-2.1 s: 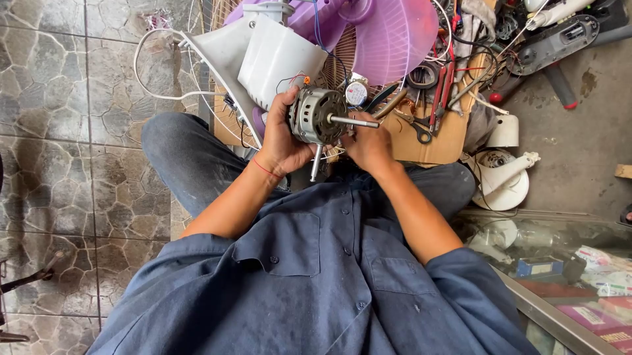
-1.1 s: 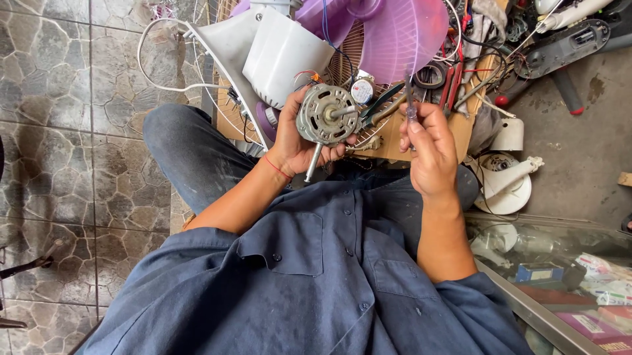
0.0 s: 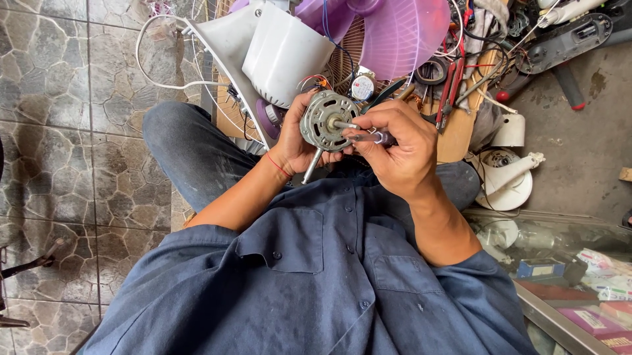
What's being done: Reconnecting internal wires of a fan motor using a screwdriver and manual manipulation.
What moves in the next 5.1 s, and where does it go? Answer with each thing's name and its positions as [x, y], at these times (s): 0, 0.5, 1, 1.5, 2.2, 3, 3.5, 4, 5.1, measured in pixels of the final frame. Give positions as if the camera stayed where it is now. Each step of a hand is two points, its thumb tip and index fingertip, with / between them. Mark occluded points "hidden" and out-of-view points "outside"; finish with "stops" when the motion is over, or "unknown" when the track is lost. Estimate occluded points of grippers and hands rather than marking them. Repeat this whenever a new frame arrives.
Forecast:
gray metal fan motor: [330, 120] [329, 119] [326, 126] [331, 131] [329, 123] [331, 121] [336, 120] [333, 120] [341, 127]
clear purple-handled screwdriver: [369, 138] [371, 139] [382, 131] [377, 131] [363, 110] hidden hidden hidden hidden
left hand: [316, 87]/[342, 115] [313, 86]/[339, 112] [311, 100]/[324, 103] [322, 104]/[328, 118] [311, 97]/[328, 105] [342, 121]/[335, 109] [350, 137]/[328, 93] [355, 145]/[329, 91] [355, 155]/[335, 98]
right hand: [348, 130]/[354, 122] [352, 130]/[358, 122] [392, 135]/[381, 124] [388, 137]/[376, 128] [366, 125]/[362, 106] [366, 136]/[369, 136] [366, 141]/[371, 135] [361, 144]/[372, 130] [376, 140]/[377, 158]

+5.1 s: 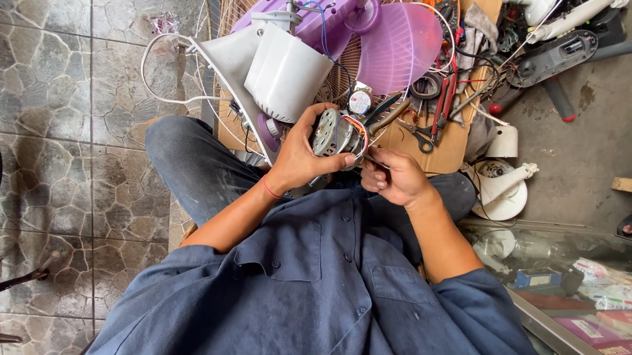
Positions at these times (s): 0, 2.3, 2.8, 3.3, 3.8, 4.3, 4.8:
gray metal fan motor: [340, 136] hidden hidden hidden [332, 97] [324, 135] [330, 138]
right hand: [374, 149]/[375, 165] [406, 317]/[405, 318] [425, 345]/[422, 348] [434, 337]/[391, 305] [389, 147]/[389, 137] [336, 140]/[345, 130] [379, 157]/[377, 149]

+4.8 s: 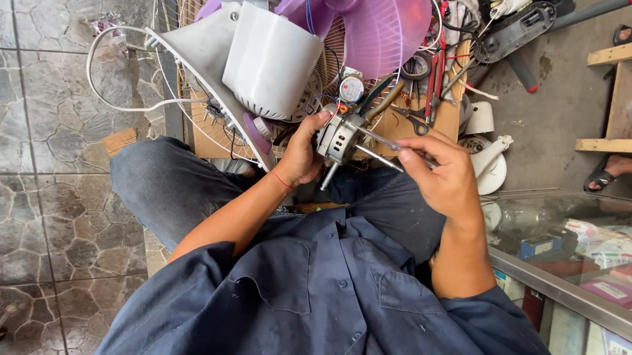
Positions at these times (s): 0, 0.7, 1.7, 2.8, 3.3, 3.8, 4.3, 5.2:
gray metal fan motor: [339, 137] [342, 138] [342, 126] [346, 122] [340, 118] stops
clear purple-handled screwdriver: [391, 144] [387, 140] [399, 152] [385, 156] [399, 163] [386, 159] [385, 157] [390, 148]
left hand: [325, 112]/[338, 118] [331, 117]/[340, 117] [323, 111]/[337, 112] [333, 111]/[342, 120] [309, 95]/[344, 111] [312, 94]/[343, 110] [314, 91]/[342, 112] [311, 96]/[342, 118]
right hand: [400, 152]/[397, 144] [399, 143]/[391, 143] [404, 162]/[403, 144] [386, 158]/[381, 151] [405, 171]/[399, 159] [387, 162]/[383, 159] [390, 159]/[384, 158] [394, 154]/[398, 141]

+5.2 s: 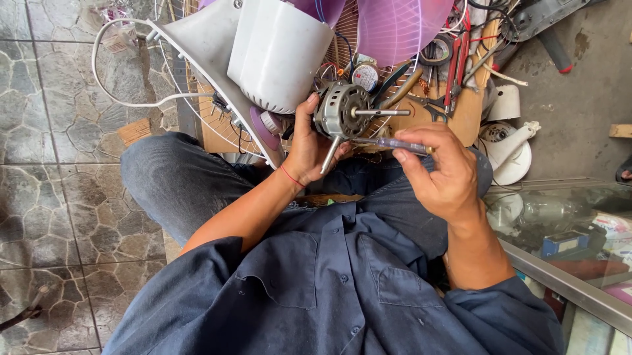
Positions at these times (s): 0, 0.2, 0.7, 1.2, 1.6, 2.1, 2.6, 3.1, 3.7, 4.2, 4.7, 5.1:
gray metal fan motor: [343, 110] [343, 119] [337, 130] [341, 131] [344, 124] [341, 116] [341, 112] [343, 114] [344, 114] [351, 116] [357, 124] [355, 121]
clear purple-handled screwdriver: [392, 144] [441, 160] [434, 138] [420, 140] [417, 119] [418, 94] [374, 62] [372, 50] stops
left hand: [311, 87]/[344, 109] [313, 106]/[349, 96] [311, 102]/[354, 111] [313, 96]/[350, 115] [312, 99]/[343, 113] [320, 106]/[339, 107] [335, 111]/[334, 86] [332, 115]/[335, 90] [337, 116]/[334, 92] [349, 123]/[339, 88] [361, 137]/[339, 91] [361, 135]/[342, 91]
right hand: [398, 149]/[402, 135] [452, 160]/[484, 144] [447, 142]/[475, 139] [424, 146]/[440, 138] [432, 122]/[426, 103] [433, 105]/[433, 93] [407, 76]/[401, 65] [488, 280]/[520, 306] [389, 120]/[389, 99] [424, 119]/[424, 103] [404, 122]/[400, 144] [392, 127]/[396, 121]

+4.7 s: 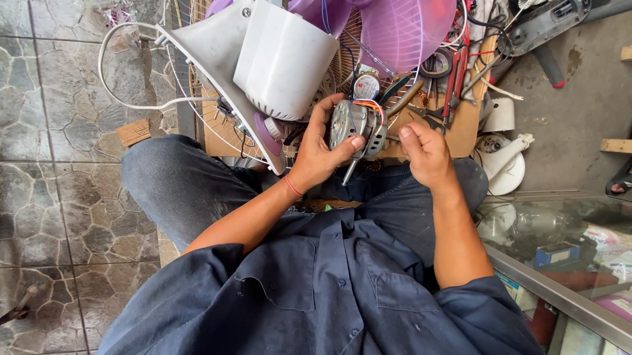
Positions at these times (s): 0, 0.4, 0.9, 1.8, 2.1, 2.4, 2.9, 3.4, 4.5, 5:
left hand: [362, 143]/[342, 96] [363, 141]/[345, 97] [365, 144]/[346, 98] [373, 164]/[358, 111] [370, 162]/[358, 109] [366, 157]/[357, 107] [365, 152]/[347, 102] [357, 142]/[342, 99] [368, 154]/[343, 101] [343, 125]/[352, 112]
right hand: [404, 129]/[400, 150] [393, 134]/[397, 128] [396, 139]/[396, 139] [371, 177]/[371, 117] [372, 176]/[372, 121] [362, 175]/[371, 117] [358, 179]/[375, 105] [395, 154]/[392, 156] [401, 142]/[396, 157] [467, 147]/[419, 113]

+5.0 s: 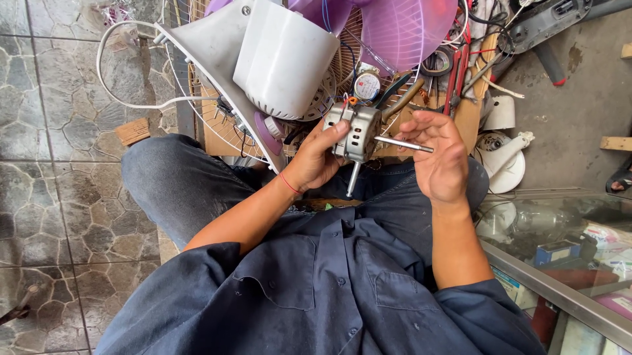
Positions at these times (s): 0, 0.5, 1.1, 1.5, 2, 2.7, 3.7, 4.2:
clear purple-handled screwdriver: [376, 58] [376, 58] [406, 62] [403, 115] [397, 121] [387, 124] [388, 120] [386, 116]
left hand: [342, 125]/[351, 112] [317, 104]/[337, 114] [322, 112]/[342, 116] [326, 110]/[335, 114] [325, 114]/[332, 111] [327, 110]/[330, 111] [330, 108]/[330, 105] [329, 107]/[328, 103]
right hand: [466, 146]/[418, 112] [373, 110]/[374, 99] [421, 74]/[415, 60] [435, 115]/[430, 106] [420, 122]/[413, 113] [398, 131]/[399, 118] [393, 123]/[393, 113] [391, 121]/[390, 110]

